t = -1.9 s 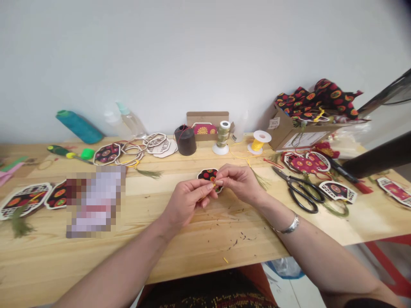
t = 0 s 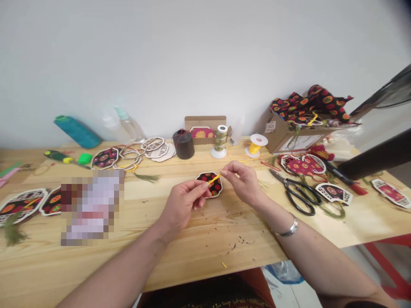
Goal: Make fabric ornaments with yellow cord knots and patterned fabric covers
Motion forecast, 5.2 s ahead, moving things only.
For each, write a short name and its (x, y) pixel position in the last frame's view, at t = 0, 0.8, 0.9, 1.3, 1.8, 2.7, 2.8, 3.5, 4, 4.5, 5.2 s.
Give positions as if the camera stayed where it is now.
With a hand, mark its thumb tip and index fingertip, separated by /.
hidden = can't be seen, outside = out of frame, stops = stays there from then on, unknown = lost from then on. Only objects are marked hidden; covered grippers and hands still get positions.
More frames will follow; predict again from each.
yellow cord loop: (215, 179) hidden hidden hidden hidden (206, 168) stops
green tassel with yellow cord: (254, 182) (254, 182) (254, 182) (254, 182) (254, 182) (254, 182) (254, 182) (254, 182) (254, 182) (254, 182) (230, 182)
left hand: (210, 182)/(210, 189) (201, 174)/(208, 185) (202, 176)/(209, 185) (203, 177)/(208, 185) (199, 175)/(205, 183) (189, 173)/(190, 168) (190, 173)/(191, 168) (191, 174)/(191, 169) (191, 173)/(191, 168) (205, 181)/(207, 180) (209, 185)/(212, 182)

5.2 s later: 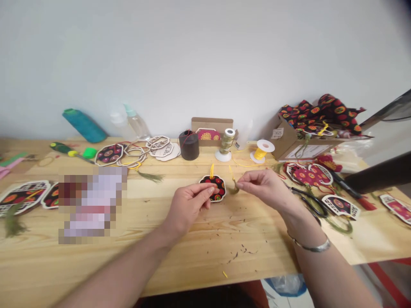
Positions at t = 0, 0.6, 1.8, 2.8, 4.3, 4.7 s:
green tassel with yellow cord: (235, 187) (218, 204) (221, 205) (227, 219) (225, 222) (216, 218)
left hand: (215, 189)/(217, 186) (221, 195)/(223, 199) (227, 226)/(231, 226) (186, 169)/(191, 166) (199, 169)/(205, 177) (199, 170)/(206, 180)
right hand: (237, 184)/(238, 191) (223, 188)/(223, 193) (218, 189)/(220, 194) (238, 172)/(233, 161) (231, 203)/(233, 209) (223, 210)/(221, 215)

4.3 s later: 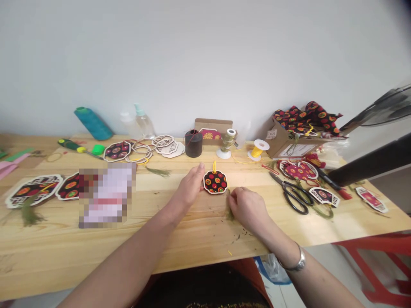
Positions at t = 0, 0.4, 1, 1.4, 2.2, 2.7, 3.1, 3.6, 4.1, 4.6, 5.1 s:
left hand: (206, 163)/(210, 170) (207, 163)/(211, 173) (208, 163)/(211, 173) (206, 162)/(210, 170) (208, 162)/(209, 172) (202, 160)/(206, 168) (198, 162)/(203, 168) (192, 172)/(196, 175) stops
right hand: (232, 194)/(234, 200) (226, 200)/(224, 204) (225, 190)/(227, 199) (233, 177)/(229, 170) (227, 181)/(211, 170) (220, 187)/(217, 167) (210, 191)/(205, 168) (209, 192)/(205, 174) (210, 190)/(205, 175) stops

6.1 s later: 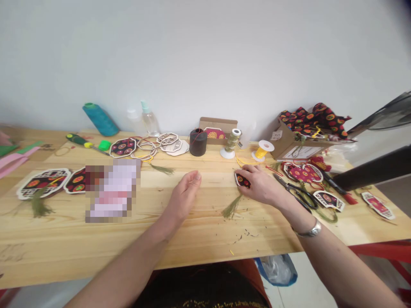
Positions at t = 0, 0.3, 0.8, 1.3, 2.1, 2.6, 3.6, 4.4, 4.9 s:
black patterned fabric ornament: (245, 179) (258, 178) (261, 176) stops
yellow cord loop: (240, 163) (249, 160) (249, 159) (249, 159) (249, 159) (249, 159) (249, 159) (247, 158) (240, 182)
green tassel with yellow cord: (232, 207) (232, 207) (233, 206) (230, 207) (266, 200) (265, 198) (274, 195) (272, 188) (272, 188)
left hand: (199, 173)/(200, 173) (200, 173)/(200, 173) (201, 174)/(200, 173) (201, 176)/(199, 173) (203, 179)/(201, 174) (204, 178)/(201, 173) (205, 181)/(202, 177) (205, 180)/(203, 177) (210, 175)/(218, 160)
right hand: (241, 184)/(234, 174) (255, 182)/(249, 170) (257, 184)/(252, 167) (238, 204)/(235, 205) (284, 192)/(267, 193) (271, 186)/(272, 194) (274, 184)/(271, 188) (251, 161)/(249, 165) (237, 175)/(236, 179)

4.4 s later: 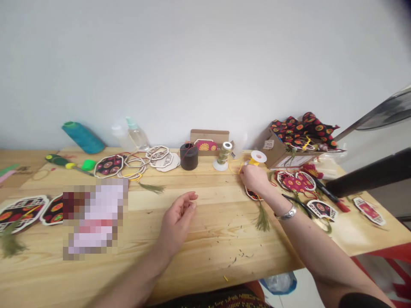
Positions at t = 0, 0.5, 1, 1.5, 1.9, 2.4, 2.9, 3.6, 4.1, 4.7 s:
yellow cord loop: (241, 169) (232, 206) (212, 208) (212, 219) (210, 211) (209, 200) (210, 197) (209, 203) (207, 193) (201, 196)
left hand: (196, 201)/(195, 195) (200, 202)/(208, 184) (217, 206)/(220, 203) (219, 212)/(222, 215) (213, 205)/(219, 208) (210, 203)/(213, 204) (209, 201)/(210, 200) (210, 208)/(211, 208) (201, 196)/(200, 186) (204, 199)/(205, 195)
right hand: (244, 173)/(243, 177) (228, 200)/(228, 201) (212, 199)/(213, 204) (212, 204)/(211, 208) (212, 197)/(213, 203) (210, 198)/(211, 202) (209, 191)/(214, 197) (210, 202)/(203, 202) (212, 195)/(212, 198) (204, 200)/(201, 207)

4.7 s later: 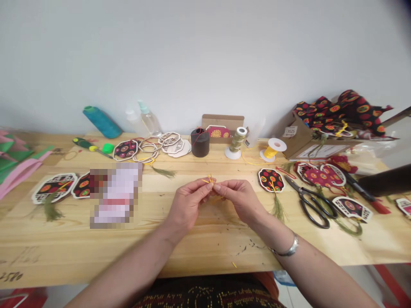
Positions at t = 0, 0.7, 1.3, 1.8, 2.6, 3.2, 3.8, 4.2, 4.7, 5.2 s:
yellow cord loop: (211, 182) (219, 197) (218, 199) (219, 195) (215, 192) (215, 191) (216, 192) stops
left hand: (214, 185)/(215, 182) (222, 198)/(223, 202) (222, 197)/(222, 204) (220, 194)/(224, 199) (217, 190)/(218, 193) (218, 191)/(220, 196) stops
right hand: (214, 186)/(210, 193) (222, 194)/(218, 190) (221, 196)/(221, 193) (219, 188)/(223, 190) (219, 186)/(220, 188) (215, 187)/(218, 189) (217, 187)/(219, 189) stops

